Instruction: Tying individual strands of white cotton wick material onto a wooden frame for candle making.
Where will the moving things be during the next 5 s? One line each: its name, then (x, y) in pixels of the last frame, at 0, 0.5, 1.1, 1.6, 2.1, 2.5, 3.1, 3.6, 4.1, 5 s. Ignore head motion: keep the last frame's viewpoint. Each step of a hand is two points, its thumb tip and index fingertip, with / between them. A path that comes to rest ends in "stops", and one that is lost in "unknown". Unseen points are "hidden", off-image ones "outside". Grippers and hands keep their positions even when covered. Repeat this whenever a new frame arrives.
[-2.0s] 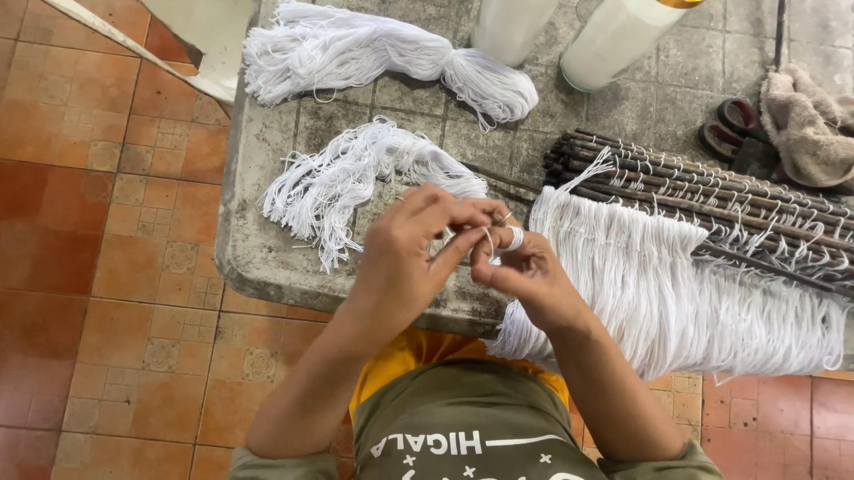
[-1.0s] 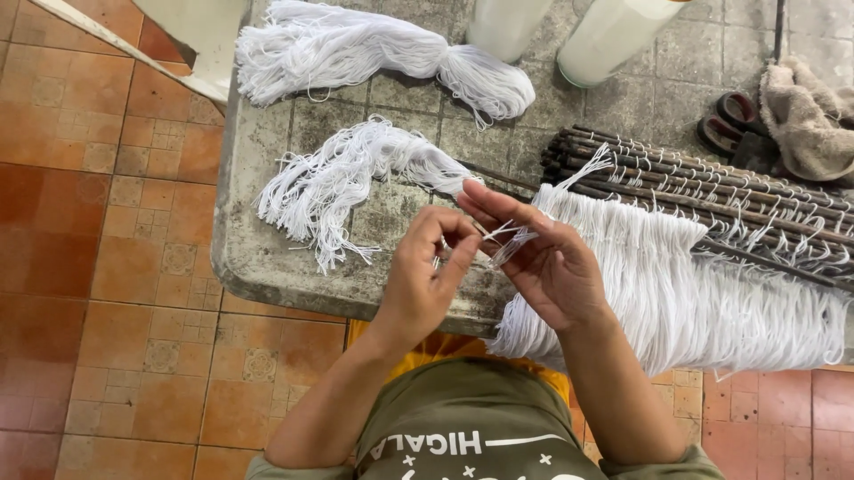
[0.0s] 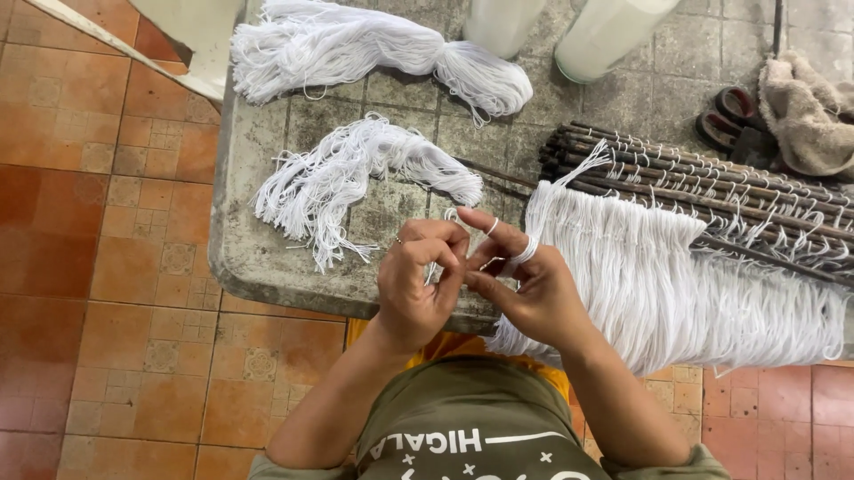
bunch of knotted white wicks: (524, 252) (539, 246) (563, 270) (547, 237) (576, 334) (541, 248) (566, 242) (539, 246) (577, 227) (528, 230)
single white wick strand: hidden hidden hidden hidden (503, 291) (508, 230) (426, 234) (400, 238) (499, 192) (470, 263)
left hand: (463, 242)/(453, 263) (473, 249)/(473, 212) (414, 176)/(431, 139) (423, 205)/(432, 179) (423, 173)/(431, 160) (478, 229)/(511, 202) (379, 233)/(377, 228) (394, 240)/(386, 236) (392, 231)/(412, 233) (473, 284)/(481, 284)
right hand: (464, 278)/(467, 210) (557, 224)/(508, 227) (688, 221)/(664, 249) (461, 199)/(477, 184) (721, 443)/(697, 433) (560, 205)/(566, 205) (465, 240)/(467, 220) (400, 248)/(404, 240) (608, 148)/(621, 159) (443, 250)/(447, 239)

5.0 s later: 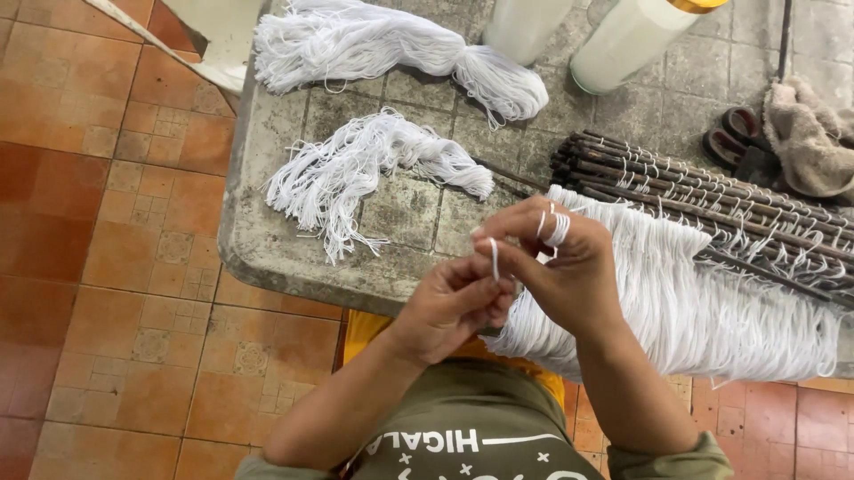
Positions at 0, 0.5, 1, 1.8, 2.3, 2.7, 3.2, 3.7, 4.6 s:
bunch of knotted white wicks: (558, 229) (597, 218) (564, 219) (589, 236) (607, 219) (579, 230) (584, 230) (576, 223) (569, 226)
single white wick strand: (495, 260) (511, 243) (503, 236) (466, 295) (543, 230) (531, 235) (531, 236) (529, 234) (519, 234)
left hand: (494, 281)/(501, 282) (501, 252)/(497, 246) (492, 246)/(496, 246) (525, 248)/(529, 238) (556, 299)/(552, 276) (525, 235)/(524, 229) (519, 228)/(524, 222) (530, 233)/(538, 217) (513, 224)/(517, 225)
right hand: (471, 244)/(476, 234) (526, 220)/(542, 211) (496, 231)/(500, 217) (516, 258)/(524, 245) (539, 211)/(546, 208) (520, 234)/(525, 227) (517, 238)/(528, 236) (535, 225)/(533, 231) (542, 223)/(524, 234)

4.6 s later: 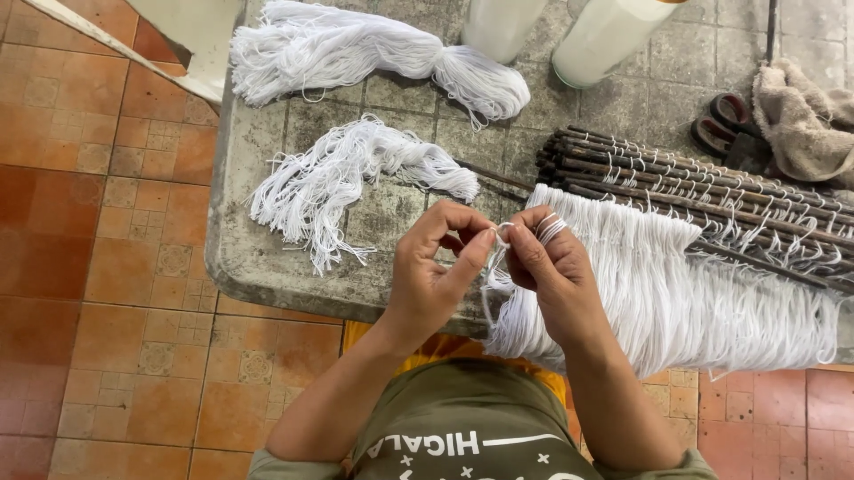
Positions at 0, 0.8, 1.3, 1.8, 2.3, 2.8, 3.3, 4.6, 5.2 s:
bunch of knotted white wicks: (548, 229) (547, 234) (545, 234) (559, 235) (549, 241) (537, 228) (546, 250) (557, 247) (503, 219)
left hand: (489, 232)/(493, 232) (483, 234)/(487, 240) (481, 232)/(487, 235) (498, 245)/(492, 246) (465, 227)/(469, 231) (481, 235)/(476, 239) (486, 260)/(480, 273) (510, 256)/(511, 281) (438, 180)/(438, 172)
right hand: (521, 227)/(505, 238) (508, 245)/(505, 243) (507, 240)/(503, 240) (508, 235)/(506, 231) (498, 244)/(495, 240) (485, 251)/(479, 235) (494, 222)/(498, 217) (637, 196)/(591, 183) (477, 189)/(475, 173)

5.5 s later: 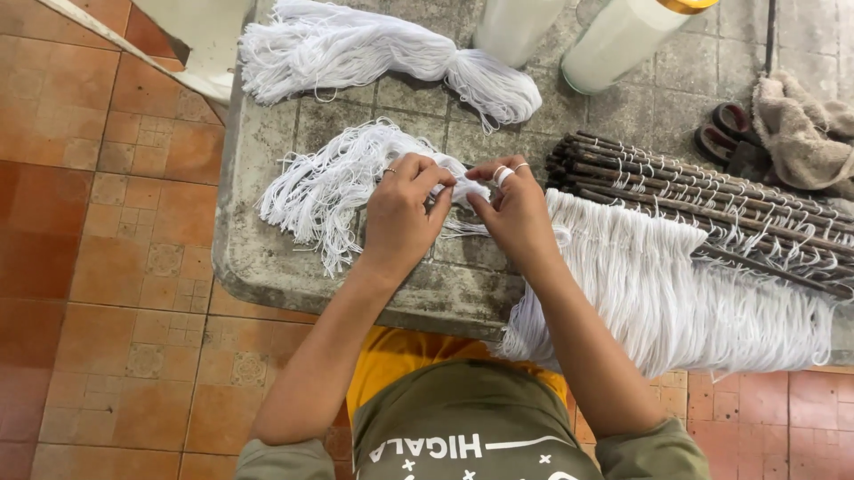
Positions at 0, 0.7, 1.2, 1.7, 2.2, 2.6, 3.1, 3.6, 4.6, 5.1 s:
bunch of knotted white wicks: (514, 229) (549, 235) (553, 235) (578, 252) (631, 333) (639, 224) (665, 203) (539, 222) (537, 278) (527, 213)
single white wick strand: hidden hidden hidden (503, 226) (550, 373) (532, 232) (522, 229) (485, 223) (431, 223) (488, 210)
left hand: (448, 190)/(450, 188) (448, 186)/(461, 175) (445, 188)/(454, 183) (451, 185)/(462, 175) (487, 183)/(503, 169) (498, 246)/(528, 239) (454, 243)/(466, 254) (462, 218)/(475, 224) (428, 229)/(419, 241) (495, 211)/(496, 207)
right hand: (472, 198)/(471, 178) (472, 191)/(475, 183) (471, 197)/(480, 193) (540, 271)/(550, 264) (606, 324)/(617, 329) (589, 205)/(592, 199) (637, 182)/(627, 188) (504, 221)/(505, 234) (438, 226)/(451, 223) (497, 218)/(497, 216)

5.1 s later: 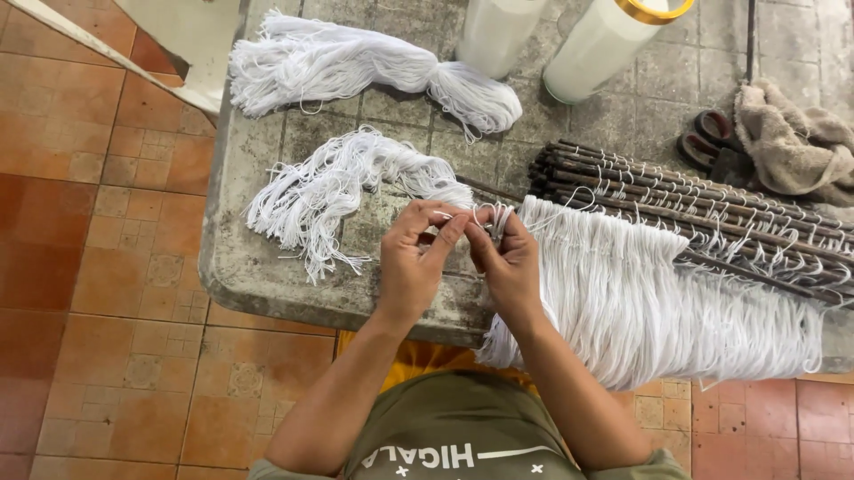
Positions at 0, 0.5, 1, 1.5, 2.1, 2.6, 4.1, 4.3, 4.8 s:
bunch of knotted white wicks: (500, 220) (526, 217) (532, 206) (535, 210) (519, 226) (530, 211) (541, 214) (541, 209) (521, 205)
single white wick strand: (460, 217) (474, 243) (485, 244) (481, 246) (477, 222) (491, 237) (455, 222) (457, 218) (446, 264)
left hand: (466, 218)/(467, 214) (477, 227)/(478, 219) (480, 237)/(477, 227) (477, 236)/(481, 227) (484, 238)/(465, 207) (478, 250)/(469, 213) (437, 228)/(432, 231) (430, 235)/(423, 234) (448, 225)/(441, 225)
right hand: (470, 224)/(472, 223) (512, 223)/(482, 202) (494, 206)/(495, 203) (502, 210)/(502, 205) (486, 224)/(475, 222) (515, 210)/(504, 214) (471, 224)/(476, 225) (472, 213)/(477, 211) (494, 209)/(468, 200)

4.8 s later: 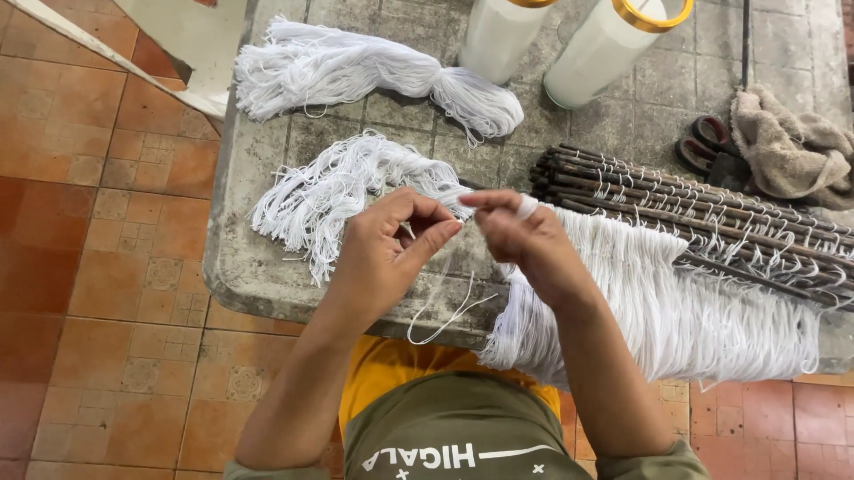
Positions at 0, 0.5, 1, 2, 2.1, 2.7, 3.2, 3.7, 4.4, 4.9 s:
bunch of knotted white wicks: (524, 209) (508, 229) (546, 232) (534, 233) (529, 233) (535, 234) (538, 236) (526, 276) (520, 246) (512, 256)
single white wick strand: (451, 267) (459, 261) (422, 252) (482, 252) (483, 256) (471, 237) (461, 266) (463, 284) (481, 261) (468, 266)
left hand: (454, 228)/(447, 228) (463, 280)/(468, 282) (479, 259)/(479, 252) (483, 239)/(488, 238) (481, 242)/(487, 242) (445, 234)/(454, 232) (465, 245)/(468, 245) (456, 291)/(463, 293) (508, 259)/(490, 244) (510, 253)/(503, 238)
right hand: (497, 213)/(472, 204) (433, 253)/(439, 242) (482, 241)/(488, 233) (500, 232)/(497, 241) (499, 231)/(495, 241) (493, 240)/(490, 245) (472, 250)/(478, 241) (474, 245)/(473, 251) (538, 220)/(498, 217) (529, 226)/(483, 227)

